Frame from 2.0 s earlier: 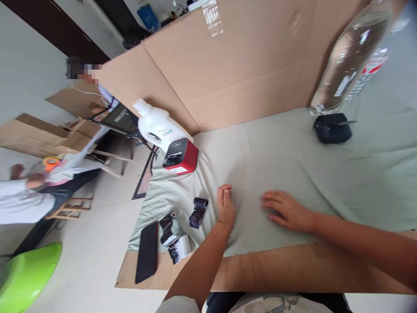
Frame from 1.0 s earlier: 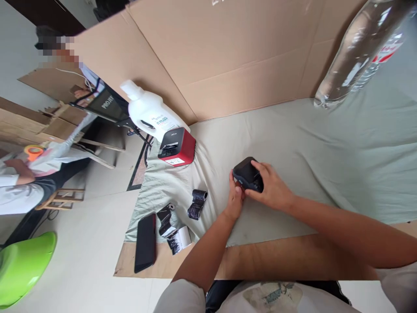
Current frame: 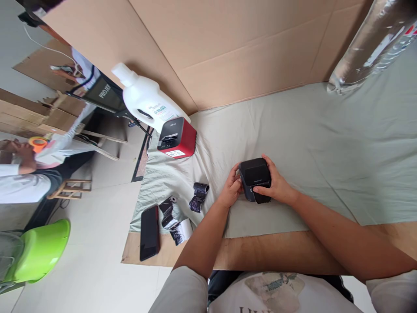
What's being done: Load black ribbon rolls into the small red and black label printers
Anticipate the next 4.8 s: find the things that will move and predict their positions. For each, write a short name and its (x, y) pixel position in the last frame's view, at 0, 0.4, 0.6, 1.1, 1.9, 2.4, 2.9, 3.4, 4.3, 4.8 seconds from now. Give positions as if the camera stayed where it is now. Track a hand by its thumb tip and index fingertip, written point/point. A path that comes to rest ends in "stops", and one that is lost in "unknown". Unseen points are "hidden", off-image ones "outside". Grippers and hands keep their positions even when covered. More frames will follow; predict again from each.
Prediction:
small black label printer: (255, 179) (255, 179) (255, 179) (260, 186) stops
left hand: (243, 176)/(242, 163) (242, 175)/(242, 164) (242, 176)/(242, 164) (247, 183)/(250, 171) (260, 182)/(261, 179) (259, 184)/(261, 177) (259, 185)/(260, 176) (259, 185)/(262, 176) (257, 184)/(266, 178) (257, 182)/(263, 175)
right hand: (252, 188)/(262, 153) (263, 180)/(259, 154) (263, 178)/(258, 156) (267, 163)/(270, 171) (269, 163)/(269, 170) (269, 162)/(270, 170) (266, 165)/(266, 163) stops

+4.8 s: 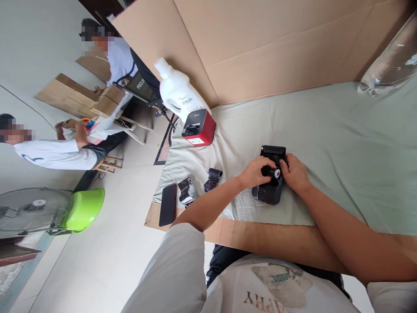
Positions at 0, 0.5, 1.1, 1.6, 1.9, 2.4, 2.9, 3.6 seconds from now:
black ribbon roll with thin core: (213, 179) (213, 179) (213, 179) (257, 189) (272, 177) (271, 179) (270, 180) hidden
black ribbon roll with white core: (271, 173) (242, 198) (198, 192) stops
left hand: (267, 175)/(274, 169) (244, 200)/(245, 188) (205, 177)/(210, 171) (257, 186)/(260, 176) (271, 177)/(275, 171) (272, 176)/(276, 170) (261, 160)/(261, 159) (266, 173)/(261, 159)
right hand: (280, 160)/(278, 157) (281, 160)/(280, 158) (280, 160)/(280, 157) (279, 161)/(277, 157) (281, 160)/(278, 156) (281, 160)/(277, 156) (281, 160)/(276, 154) (267, 175)/(265, 160)

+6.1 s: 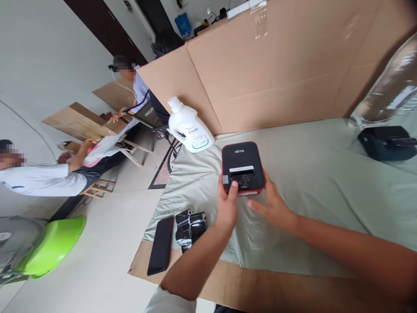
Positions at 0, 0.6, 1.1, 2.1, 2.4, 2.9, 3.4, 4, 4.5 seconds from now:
red and black label printer: (242, 169) (293, 192) (287, 188) (298, 191) (294, 191) (291, 192) (290, 192) (291, 192) (295, 188)
black ribbon roll with white core: (198, 223) (198, 223) (198, 223) (198, 223) (198, 223) (198, 225) (198, 227) (248, 235) (295, 187)
black ribbon roll with crinkled tail: hidden hidden (285, 187) (295, 186) (296, 187) (212, 219) (222, 214) stops
left hand: (234, 181)/(226, 171) (265, 200)/(257, 186) (267, 204)/(258, 176) (284, 190)/(293, 183) (293, 194)/(298, 181) (212, 210)/(212, 201) (197, 225)/(201, 211) (240, 244)/(240, 222) (285, 188)/(288, 179)
right hand: (247, 199)/(259, 167) (308, 220)/(310, 190) (289, 220)/(289, 211) (302, 224)/(311, 197) (300, 223)/(309, 194) (297, 220)/(304, 196) (297, 219)/(304, 196) (295, 219)/(303, 198) (299, 221)/(299, 206)

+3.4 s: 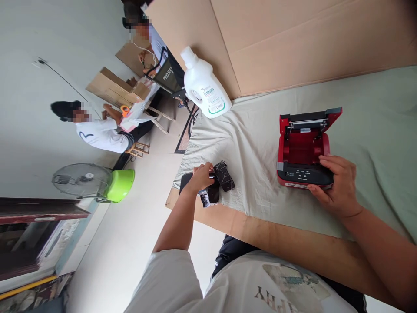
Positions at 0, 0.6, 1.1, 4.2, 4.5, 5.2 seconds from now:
red and black label printer: (304, 156) (304, 156) (307, 153) hidden (220, 119) (220, 119)
black ribbon roll with white core: (212, 181) (247, 185) (311, 152) hidden hidden hidden
left hand: (212, 181)/(215, 171) (245, 195)/(247, 178) (300, 154)/(307, 144) unknown
right hand: (305, 183)/(320, 161) (303, 183)/(318, 163) (308, 185)/(312, 171) (298, 181)/(291, 172) (297, 180)/(290, 173) outside

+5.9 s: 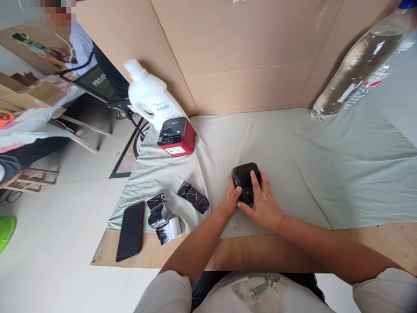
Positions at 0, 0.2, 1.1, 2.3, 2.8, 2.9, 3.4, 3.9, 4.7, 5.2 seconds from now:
black ribbon roll with thin core: hidden hidden hidden (250, 187) (252, 187) (253, 188) (252, 179) (187, 203) (180, 209) (180, 209)
black ribbon roll with white core: (156, 209) (156, 209) (156, 209) (156, 209) (156, 209) (156, 209) (156, 209) (156, 209) (160, 202) (254, 187)
right hand: (241, 200)/(250, 171) (247, 188)/(255, 166) (249, 189)/(257, 162) (263, 170)/(260, 174) (262, 171)/(259, 173) stops

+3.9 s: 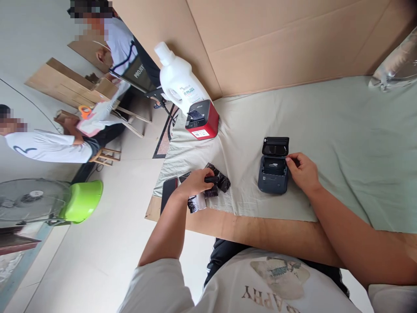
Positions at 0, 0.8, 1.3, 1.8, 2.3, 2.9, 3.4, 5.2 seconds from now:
small black label printer: (274, 169) (274, 169) (276, 168) (276, 168) (276, 168) (275, 173) (276, 175) outside
black ribbon roll with white core: (184, 177) (188, 178) (279, 170) (282, 165) (281, 167) hidden hidden hidden
left hand: (212, 184)/(215, 179) (187, 176)/(187, 166) (274, 178)/(281, 169) (273, 168)/(280, 162) (275, 170)/(279, 163) (260, 153)/(258, 139) (272, 168)/(264, 156) (213, 135)/(211, 134)
right hand: (287, 157)/(286, 159) (287, 159)/(286, 159) (287, 159)/(284, 160) (286, 159)/(283, 160) (286, 159)/(284, 160) (304, 151)/(291, 148) (281, 163)/(279, 158) (347, 103)/(358, 102)

